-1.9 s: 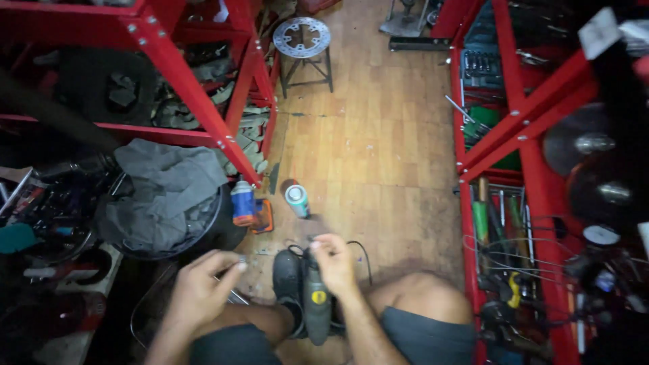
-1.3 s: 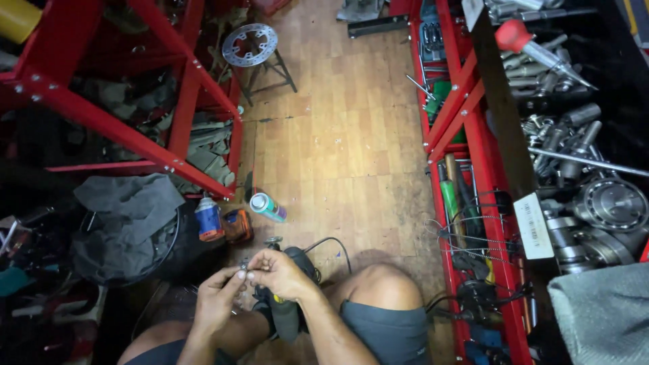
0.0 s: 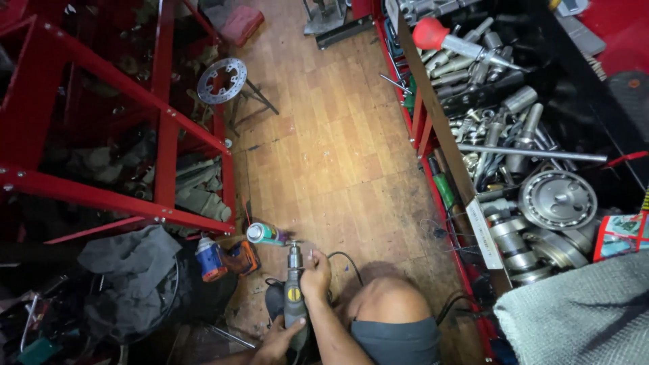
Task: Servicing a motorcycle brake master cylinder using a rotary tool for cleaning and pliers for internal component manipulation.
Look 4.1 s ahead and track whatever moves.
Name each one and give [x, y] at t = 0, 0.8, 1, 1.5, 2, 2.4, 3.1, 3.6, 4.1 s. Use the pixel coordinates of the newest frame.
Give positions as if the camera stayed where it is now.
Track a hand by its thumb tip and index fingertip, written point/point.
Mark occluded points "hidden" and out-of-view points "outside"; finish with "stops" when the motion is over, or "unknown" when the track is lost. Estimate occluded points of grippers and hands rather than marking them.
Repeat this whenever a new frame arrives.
grey corded drill with yellow label: [294, 299] [289, 308] [288, 308] [290, 307] [290, 306] [290, 305] [294, 291] [310, 264] [309, 262]
small metal bushing: [310, 255] hidden hidden hidden hidden hidden hidden [323, 238] [291, 210]
left hand: [303, 318]/[297, 319] [303, 326]/[294, 324] [302, 326]/[294, 325] [304, 326]/[297, 320] [306, 324]/[300, 315] [306, 322]/[299, 314] [313, 299]/[294, 283] [328, 273]/[308, 269] [328, 275]/[306, 267]
right hand: [311, 256]/[313, 251] [301, 272]/[295, 274] [298, 273]/[292, 277] [299, 271]/[293, 275] [299, 271]/[294, 275] [299, 270]/[294, 274] [311, 265]/[306, 269] [321, 244]/[322, 242] [291, 216]/[289, 204]

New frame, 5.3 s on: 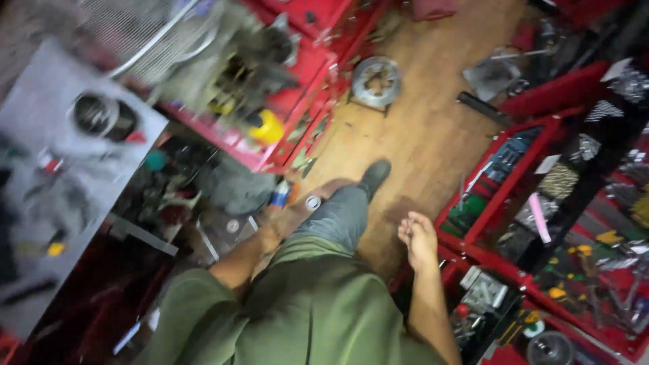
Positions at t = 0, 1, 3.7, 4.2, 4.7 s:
left hand: [289, 229]/[284, 225] outside outside outside outside
right hand: [410, 221]/[410, 214] [560, 10]/[547, 22] unknown

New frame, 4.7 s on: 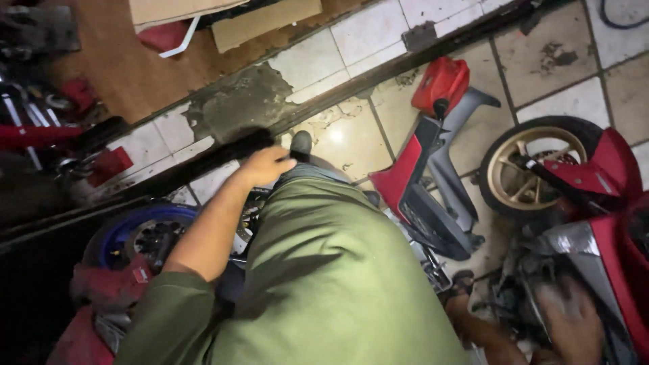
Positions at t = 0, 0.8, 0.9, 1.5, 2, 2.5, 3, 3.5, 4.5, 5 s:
small metal bushing: hidden hidden hidden hidden [263, 94] [146, 27] outside outside hidden hidden
silver cast metal housing: hidden [197, 92] [192, 91] [202, 76] [155, 111] outside outside outside outside outside
left hand: [293, 163]/[288, 151] [183, 107]/[193, 88] [175, 103]/[186, 88] [197, 100]/[203, 75] [139, 121]/[147, 93] outside outside outside outside outside
right hand: [474, 295]/[527, 268] [215, 126]/[192, 50] [210, 122]/[187, 48] [208, 105]/[190, 30] [246, 107]/[242, 77] [138, 31]/[139, 28] outside outside outside outside

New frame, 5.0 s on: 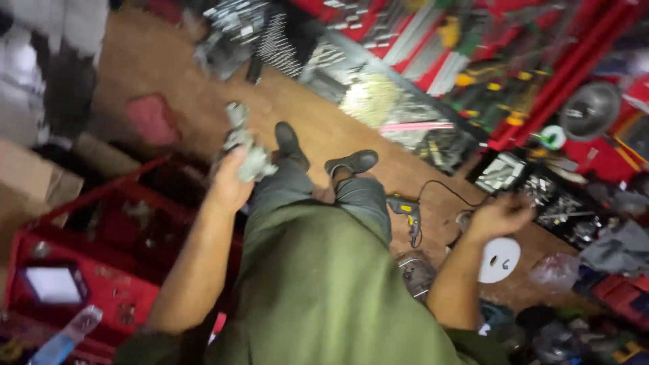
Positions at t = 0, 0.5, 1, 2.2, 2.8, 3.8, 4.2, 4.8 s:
silver cast metal housing: [246, 152] [231, 120] [260, 83] [264, 100] [260, 105] [265, 121] stops
slip-joint pliers with grey and orange handles: hidden hidden hidden hidden [379, 19] [320, 128] [320, 129] [313, 127]
left hand: [242, 151]/[251, 137] [248, 137]/[233, 109] [260, 84]/[261, 76] [261, 101]/[265, 90] [258, 113]/[266, 98] [260, 133]/[272, 111] [262, 134]/[274, 111] [264, 129]/[274, 112]
right hand: [516, 194]/[531, 195] [376, 168]/[386, 160] [379, 94]/[380, 87] [403, 32]/[411, 28] [380, 2]/[381, 2] [332, 154]/[322, 151] [328, 156]/[325, 153] [321, 155]/[322, 153]

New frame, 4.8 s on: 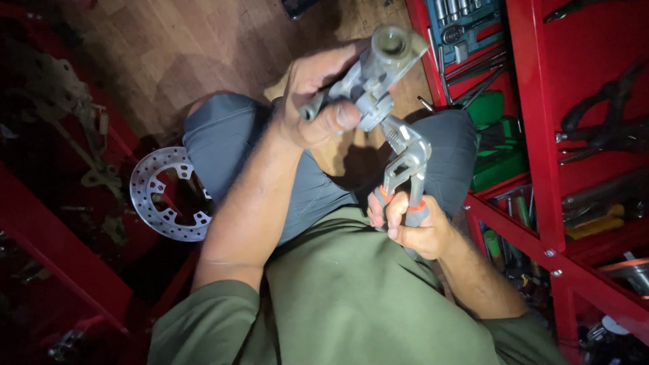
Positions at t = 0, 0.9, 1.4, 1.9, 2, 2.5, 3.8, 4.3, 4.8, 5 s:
silver cast metal housing: [367, 87] [382, 82] [329, 60] [502, 253] [474, 267] [72, 237] hidden hidden hidden hidden
slip-joint pliers with grey and orange handles: [408, 167] [478, 147] [627, 72] hidden hidden hidden hidden hidden hidden hidden
left hand: [352, 115]/[387, 83] [380, 112]/[388, 61] [317, 59]/[341, 49] [524, 249]/[514, 243] [492, 272]/[485, 261] [31, 232]/[138, 174] unknown
right hand: [386, 233]/[394, 232] [464, 194]/[462, 187] [605, 92]/[618, 95] [386, 351]/[405, 348] [375, 344]/[389, 342] [533, 298]/[530, 287] outside outside unknown

